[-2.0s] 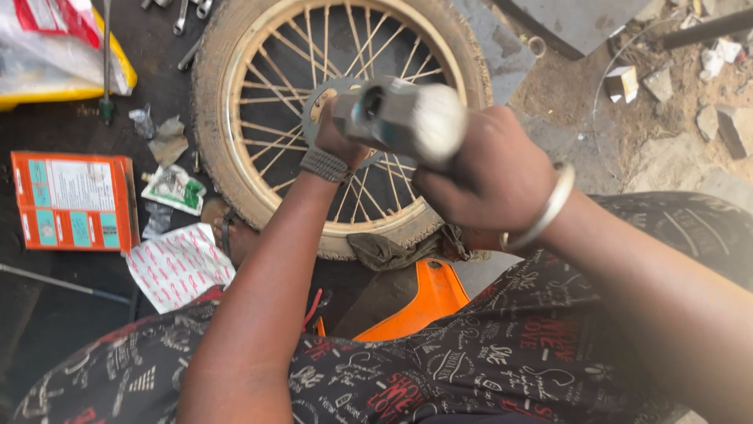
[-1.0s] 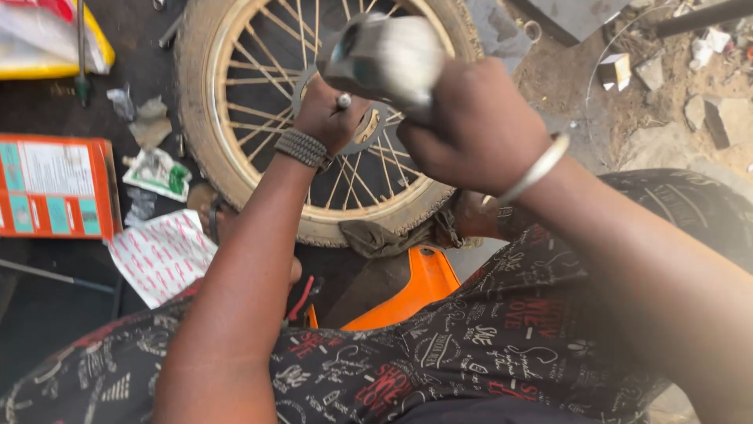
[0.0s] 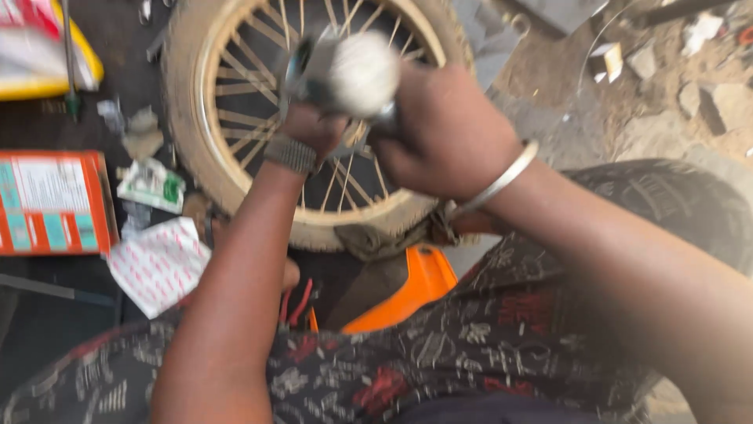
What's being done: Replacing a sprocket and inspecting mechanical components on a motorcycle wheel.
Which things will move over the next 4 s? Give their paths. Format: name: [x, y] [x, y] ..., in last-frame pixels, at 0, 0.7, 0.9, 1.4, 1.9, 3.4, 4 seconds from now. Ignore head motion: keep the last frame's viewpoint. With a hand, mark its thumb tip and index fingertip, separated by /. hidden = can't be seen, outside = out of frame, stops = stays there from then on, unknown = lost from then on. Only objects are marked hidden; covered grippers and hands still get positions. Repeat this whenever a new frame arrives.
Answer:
steel ball-peen hammer: [351, 77] [353, 73] [336, 61] [360, 93] [369, 76] [358, 111] [361, 106]
left hand: [353, 85]/[356, 75] [349, 83]/[358, 74] [345, 90]/[351, 64] [364, 116]/[351, 76] [367, 92]/[355, 84] [370, 72]/[365, 77] [357, 107]/[356, 111]
right hand: [382, 127]/[375, 83] [390, 122]/[383, 80] [382, 116]/[372, 72] [401, 135]/[394, 91] [403, 124]/[397, 83] [399, 128]/[395, 90] [400, 133]/[392, 93]

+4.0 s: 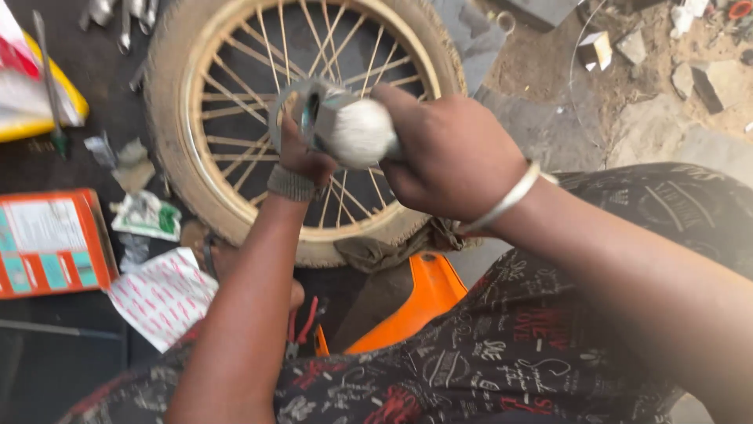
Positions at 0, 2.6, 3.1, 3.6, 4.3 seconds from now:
red and white plastic parts packet: [14, 47] [14, 47] [14, 47] [14, 47] [2, 71]
left hand: [350, 124]/[350, 127] [308, 171]/[287, 141] [317, 164]/[300, 142] [204, 162]/[192, 164] [7, 70]/outside

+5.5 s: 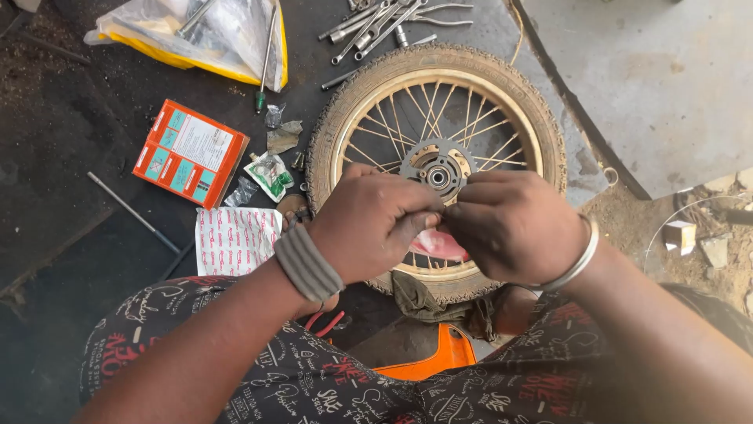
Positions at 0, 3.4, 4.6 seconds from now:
red and white plastic parts packet: [438, 239] hidden [453, 170]
right hand: [457, 233]/[456, 226] [446, 243]/[443, 232] [522, 228]/[522, 205]

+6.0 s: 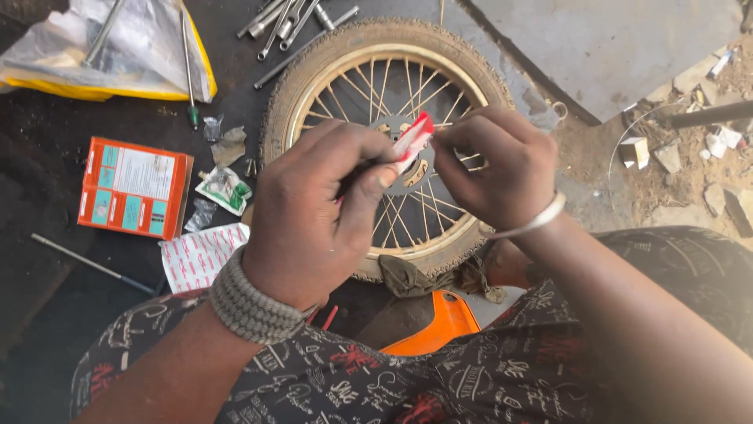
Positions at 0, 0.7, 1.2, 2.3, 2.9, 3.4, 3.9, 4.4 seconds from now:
red and white plastic parts packet: [408, 144] [364, 158] [368, 169] [377, 154] [390, 147] [359, 164] [364, 154] [404, 156]
small grey blade piece: [431, 137] [432, 133] [427, 129] [428, 128] [404, 148] [412, 156] hidden hidden
left hand: [394, 162]/[387, 157] [331, 155]/[330, 141] [324, 175]/[313, 157] [355, 125]/[333, 104] [383, 155]/[373, 138] [340, 142]/[327, 135] [358, 137]/[349, 137] [305, 118]/[317, 106]
right hand: [440, 137]/[451, 134] [438, 135]/[448, 135] [430, 144]/[443, 143] [438, 147]/[439, 134] [409, 156]/[416, 146] [417, 158]/[421, 153] [435, 216]/[425, 196] [466, 156]/[448, 118]

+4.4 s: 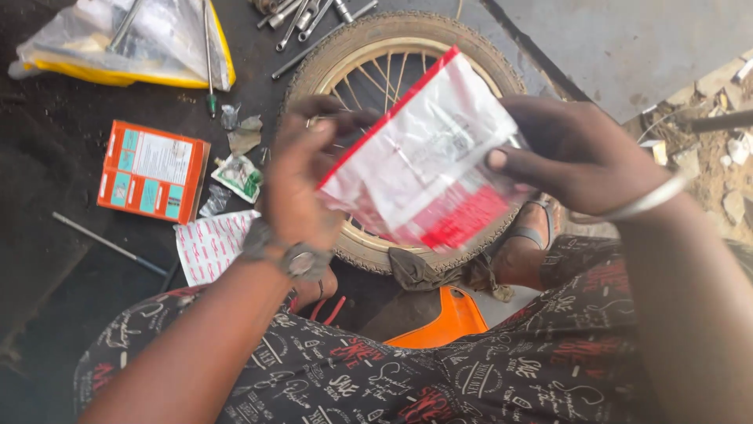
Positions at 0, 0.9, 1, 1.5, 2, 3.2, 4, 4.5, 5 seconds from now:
red and white plastic parts packet: [426, 159] [469, 177] [465, 161] [442, 157] [461, 169] [452, 169] [410, 157] [397, 167] [417, 145]
left hand: [329, 118]/[341, 106] [391, 140]/[428, 164] [395, 144]/[422, 153] [386, 140]/[403, 121] [384, 140]/[412, 145] [407, 146]/[429, 150] [375, 111]/[378, 171] [383, 118]/[401, 153] [401, 127]/[400, 155]
right hand: [490, 161]/[473, 121] [468, 165]/[478, 120] [480, 145]/[494, 103] [504, 99]/[494, 78] [500, 137]/[501, 94] [505, 98]/[506, 80] [395, 208]/[402, 164] [396, 204]/[416, 162] [418, 176]/[439, 179]

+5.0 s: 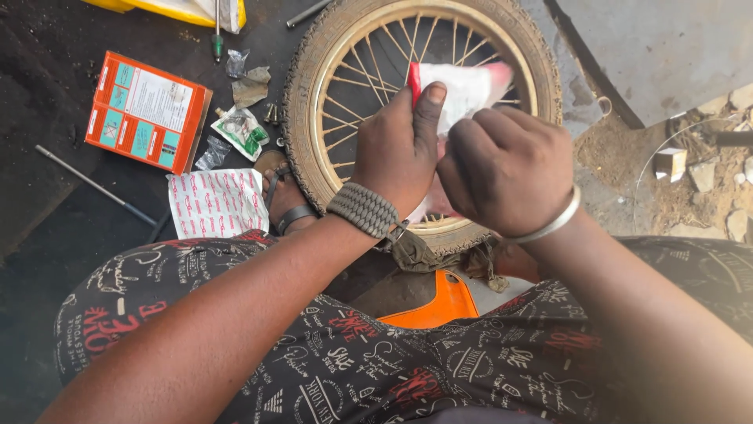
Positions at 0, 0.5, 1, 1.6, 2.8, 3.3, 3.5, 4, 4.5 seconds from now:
red and white plastic parts packet: [453, 112] [413, 172] [403, 190] [345, 116] hidden hidden hidden outside outside
shiny silver sprocket bolt: hidden [420, 142] [420, 154] [494, 113] [314, 66] [347, 75] [361, 77] [533, 126] [519, 100]
small silver nut: hidden hidden [442, 157] [519, 140] [421, 182] [378, 230] [365, 245] stops
left hand: [441, 89]/[428, 122] [415, 82]/[407, 140] [417, 85]/[390, 144] [328, 101]/[322, 88] [332, 67]/[321, 32] [343, 52]/[335, 55] [367, 73]/[362, 57] [494, 151]/[502, 116] [400, 163]/[400, 133]
right hand: [450, 145]/[473, 151] [441, 164]/[437, 131] [404, 187]/[415, 141] [504, 104]/[506, 105] [424, 191]/[420, 181] [386, 245]/[371, 233] [391, 217]/[386, 202] [545, 143]/[525, 122] [531, 113]/[523, 100]

